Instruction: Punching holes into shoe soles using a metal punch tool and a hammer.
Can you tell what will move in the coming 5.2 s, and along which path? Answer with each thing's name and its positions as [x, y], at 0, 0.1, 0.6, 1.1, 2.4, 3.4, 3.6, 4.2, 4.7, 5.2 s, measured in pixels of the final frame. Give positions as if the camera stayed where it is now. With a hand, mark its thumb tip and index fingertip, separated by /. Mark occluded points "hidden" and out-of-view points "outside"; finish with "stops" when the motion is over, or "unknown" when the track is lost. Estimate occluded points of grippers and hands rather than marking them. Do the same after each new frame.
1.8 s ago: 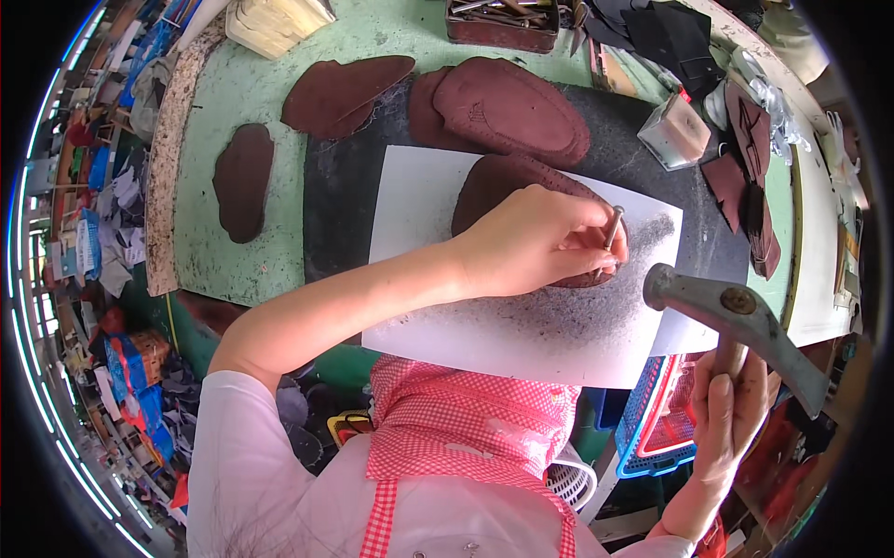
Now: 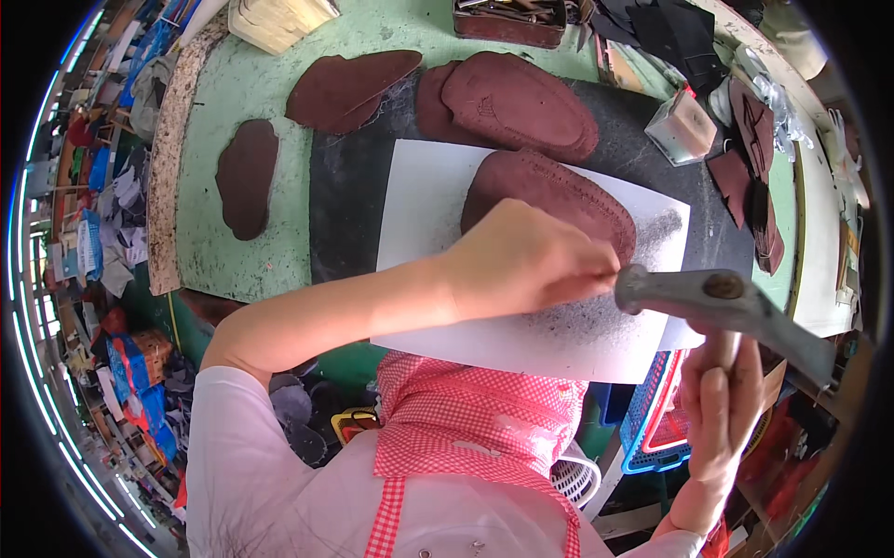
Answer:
metal hammer with wooden handle: [722, 312] [791, 325] [821, 386] [821, 385] [658, 316] [691, 331] [769, 323] [738, 348] [780, 378] [722, 323]
slim metal hole punch: hidden [606, 241] [613, 255] [593, 237] [642, 119] [590, 215] [579, 233] [567, 229] [557, 226] [552, 230]
brown leather shoe sole: [548, 212] [551, 213] [564, 214] [565, 216] [546, 223] [549, 213] stops
left hand: [591, 282]/[596, 267] [597, 273]/[601, 261] [595, 279]/[602, 266] [582, 266]/[584, 262] [652, 156]/[656, 154] [570, 286]/[573, 268] [564, 264]/[571, 257] [552, 280]/[560, 263] [549, 259]/[558, 251] [535, 261]/[545, 252]
right hand: [711, 367]/[710, 321] [760, 383]/[736, 346] [711, 472]/[711, 449] [749, 472]/[731, 434] [651, 353]/[647, 332] [687, 377]/[686, 363] [728, 389]/[728, 333] [713, 381]/[707, 356] [717, 409]/[706, 400] [697, 378]/[690, 334]

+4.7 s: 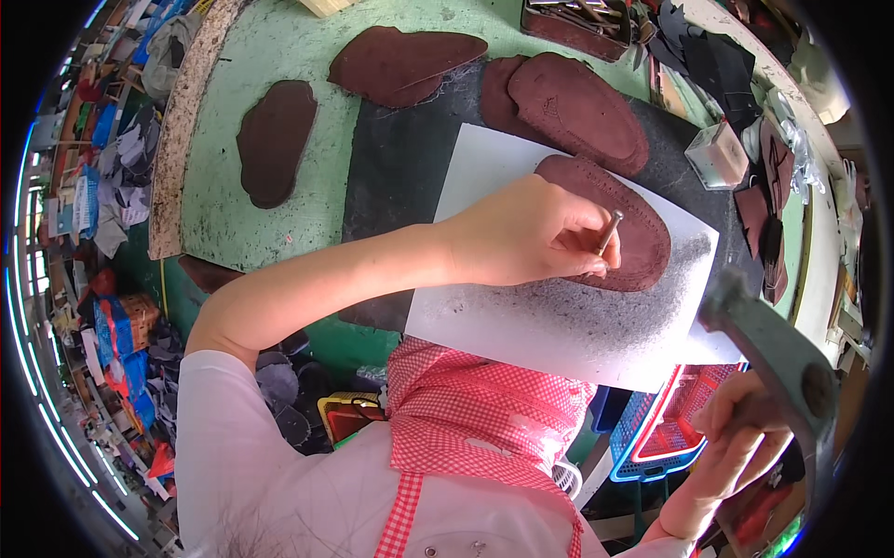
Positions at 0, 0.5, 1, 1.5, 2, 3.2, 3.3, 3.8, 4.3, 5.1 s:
metal hammer with wooden handle: [792, 391] [746, 341] [759, 371] [789, 367] [789, 381] [691, 309] [751, 316] [685, 297] [688, 291] [764, 128]
slim metal hole punch: [609, 236] [603, 239] [606, 246] [603, 247] [597, 253] [574, 233] [572, 232] [567, 142] [573, 57] [448, 59]
brown leather shoe sole: [601, 223] [598, 223] [603, 223] [603, 225] [598, 222] [595, 220] [597, 222] [615, 198] [601, 145] [409, 65]
brown leather shoe sole: [578, 112] [578, 112] [578, 112] [578, 112] [578, 112] [578, 112] [578, 112] [578, 112] [612, 118] [669, 132]
left hand: [599, 266]/[605, 259] [585, 267]/[593, 258] [593, 275]/[600, 265] [583, 272]/[597, 258] [573, 273]/[582, 262] [545, 277]/[558, 256] [551, 263]/[558, 252] [566, 184]/[574, 177] [576, 99]/[584, 91] [468, 82]/[482, 78]
right hand: [743, 413]/[727, 408] [724, 387]/[716, 349] [735, 409]/[741, 365] [739, 413]/[718, 359] [736, 406]/[719, 371] [683, 376]/[686, 320] [733, 381]/[712, 324] [684, 335]/[683, 289] [682, 327]/[675, 302] [705, 160]/[728, 167]

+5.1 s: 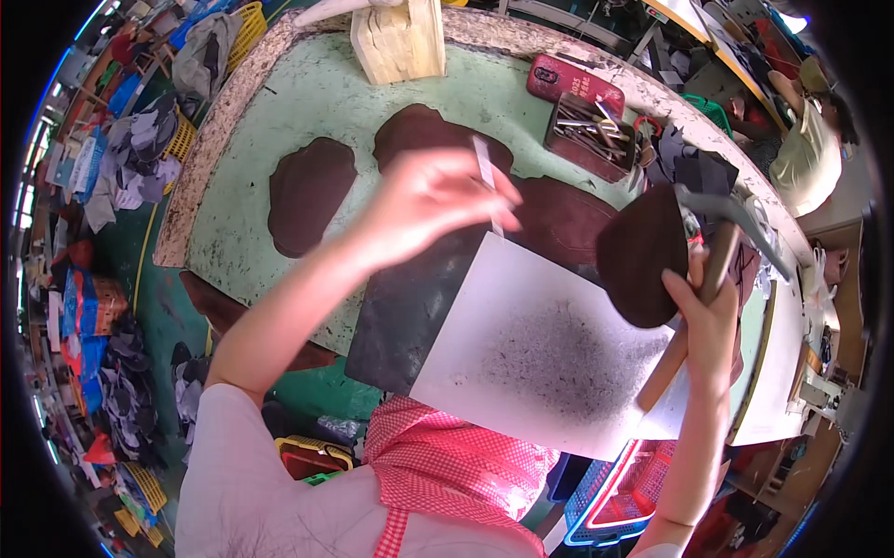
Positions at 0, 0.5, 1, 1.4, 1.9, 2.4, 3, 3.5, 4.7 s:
metal hammer with wooden handle: [724, 248] [686, 394] [643, 396] [663, 408] [657, 407] [694, 408] [738, 407] [752, 439] [691, 395]
slim metal hole punch: [487, 179] [614, 316] [727, 237] [696, 248] [628, 332] [626, 334] [624, 337] [618, 357] [610, 349]
brown leather shoe sole: [644, 257] [558, 323] [571, 322] [571, 322] [574, 312] [575, 313] [577, 317] stops
left hand: [501, 203]/[510, 199] [606, 328]/[605, 322] [724, 255]/[722, 248] [701, 271]/[698, 266] [618, 357]/[623, 352] [608, 374]/[619, 361] [614, 358]/[621, 349] [603, 367]/[611, 358] [582, 361]/[588, 353]
right hand: [670, 275]/[688, 280] [669, 406]/[652, 420] [627, 411]/[627, 406] [647, 427]/[649, 424] [649, 429]/[654, 406] [682, 438]/[684, 411] [718, 444]/[712, 418] [692, 452]/[677, 452] [674, 435]/[680, 404]

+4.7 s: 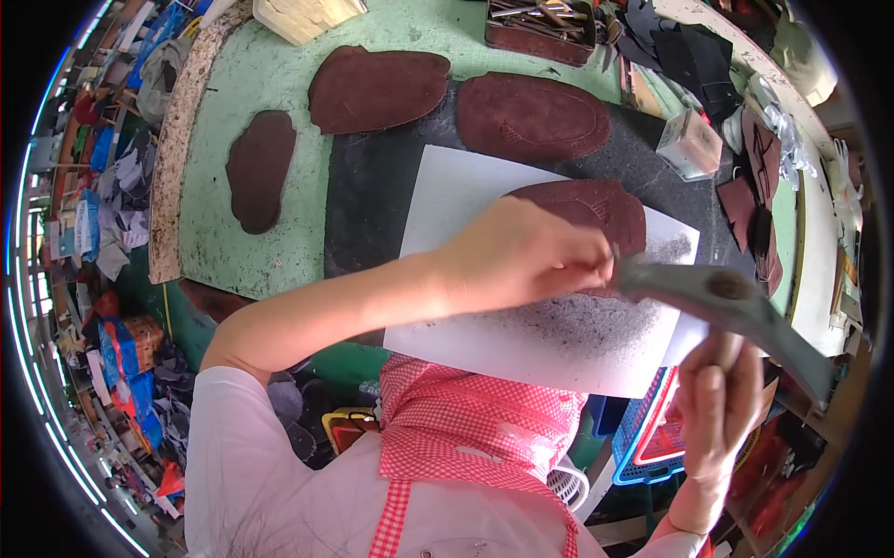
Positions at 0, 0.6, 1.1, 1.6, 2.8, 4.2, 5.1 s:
metal hammer with wooden handle: [725, 312] [786, 355] [712, 305] [682, 308] [683, 289] [652, 305] [673, 329]
slim metal hole punch: [615, 259] [602, 263] [596, 250] hidden hidden [644, 92] [626, 233]
brown leather shoe sole: [567, 230] [565, 232] [563, 236] [560, 233] [561, 233] [552, 233] [553, 216]
left hand: [582, 278]/[588, 268] [574, 277]/[581, 267] [567, 269]/[573, 259] [553, 276]/[557, 263] [535, 270]/[538, 252] [657, 134]/[649, 132] [617, 269]/[627, 260]
right hand: [707, 370]/[713, 325] [712, 399]/[709, 380] [693, 363]/[686, 322] [666, 369]/[678, 324] [662, 353]/[664, 328] [649, 338]/[648, 303] [663, 355]/[664, 340]

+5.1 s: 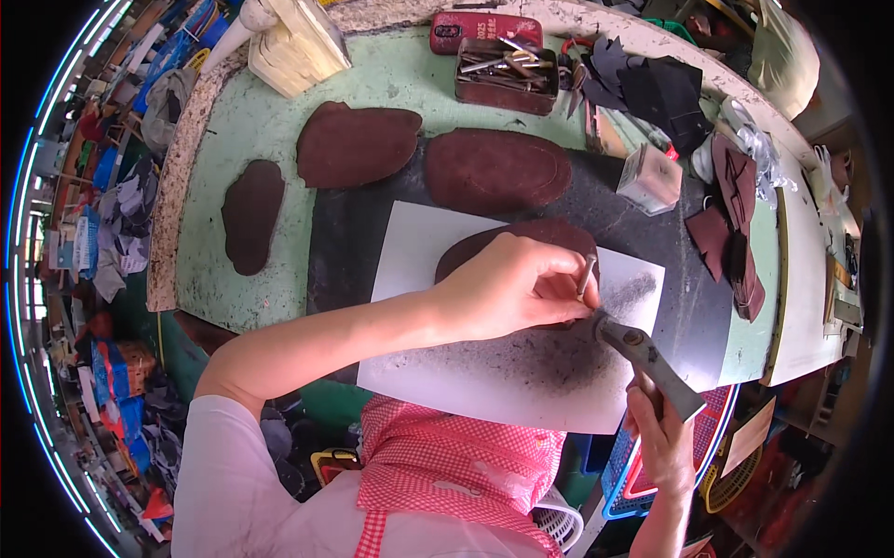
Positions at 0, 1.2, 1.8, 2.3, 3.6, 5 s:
metal hammer with wooden handle: [643, 365] [730, 387] [745, 400] [702, 394] [697, 412] [646, 341]
slim metal hole punch: [585, 278] [583, 295] [582, 310] [586, 336] [575, 337] [552, 276]
left hand: [576, 312]/[587, 303] [568, 320]/[571, 314] [566, 328]/[571, 317] [564, 340]/[566, 321] [546, 343]/[557, 324] [540, 309]/[544, 300]
right hand: [633, 391]/[634, 376] [709, 426]/[709, 394] [707, 434]/[702, 392] [671, 420]/[678, 392] [657, 440]/[668, 396] [647, 381]/[647, 342]

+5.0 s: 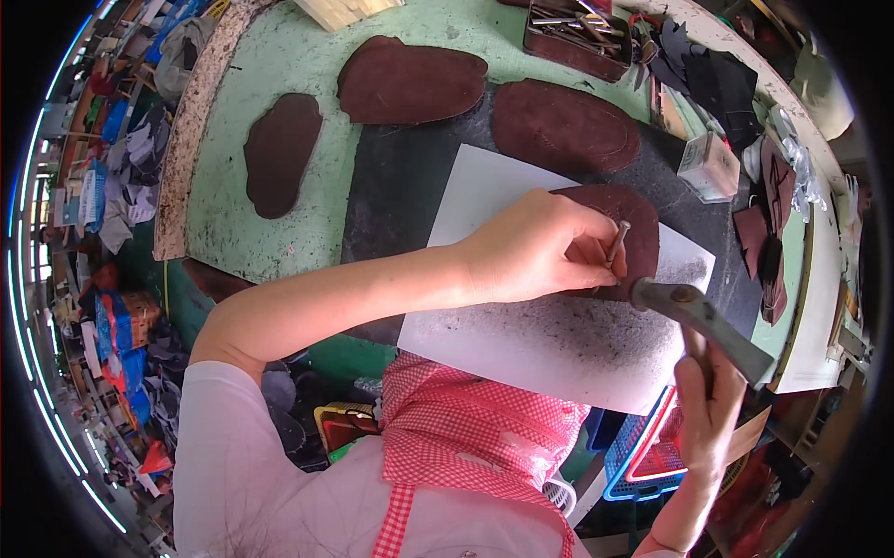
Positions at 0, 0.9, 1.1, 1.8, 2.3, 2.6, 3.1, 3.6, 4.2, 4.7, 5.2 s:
metal hammer with wooden handle: [691, 324] [752, 338] [811, 375] [742, 337] [799, 374] [757, 334] [789, 357] [769, 374] [778, 331] [783, 321] [694, 312]
slim metal hole punch: [616, 246] [603, 250] [603, 247] [598, 243] [604, 256] [586, 250] [585, 254] [586, 274] [569, 252] [552, 239] [553, 240]
brown leather shoe sole: [584, 239] [579, 240] [585, 241] [579, 238] [589, 241] [572, 239] [577, 241] [577, 242] [571, 240] [560, 242] [562, 243]
left hand: [601, 279]/[605, 269] [595, 280]/[598, 270] [597, 276]/[601, 271] [586, 282]/[590, 272] [581, 287]/[588, 275] [566, 280]/[573, 269] [569, 284]/[573, 273] [562, 289]/[566, 278] [545, 280]/[549, 269] [538, 271]/[543, 264] [527, 274]/[534, 262]
right hand: [690, 363]/[691, 325] [730, 385]/[723, 343] [777, 417]/[772, 398] [721, 390]/[703, 375] [704, 461]/[705, 437] [705, 399]/[698, 373] [731, 417]/[712, 398] [711, 401]/[706, 368] [724, 388]/[701, 358] [742, 421]/[717, 373] [673, 373]/[668, 342]

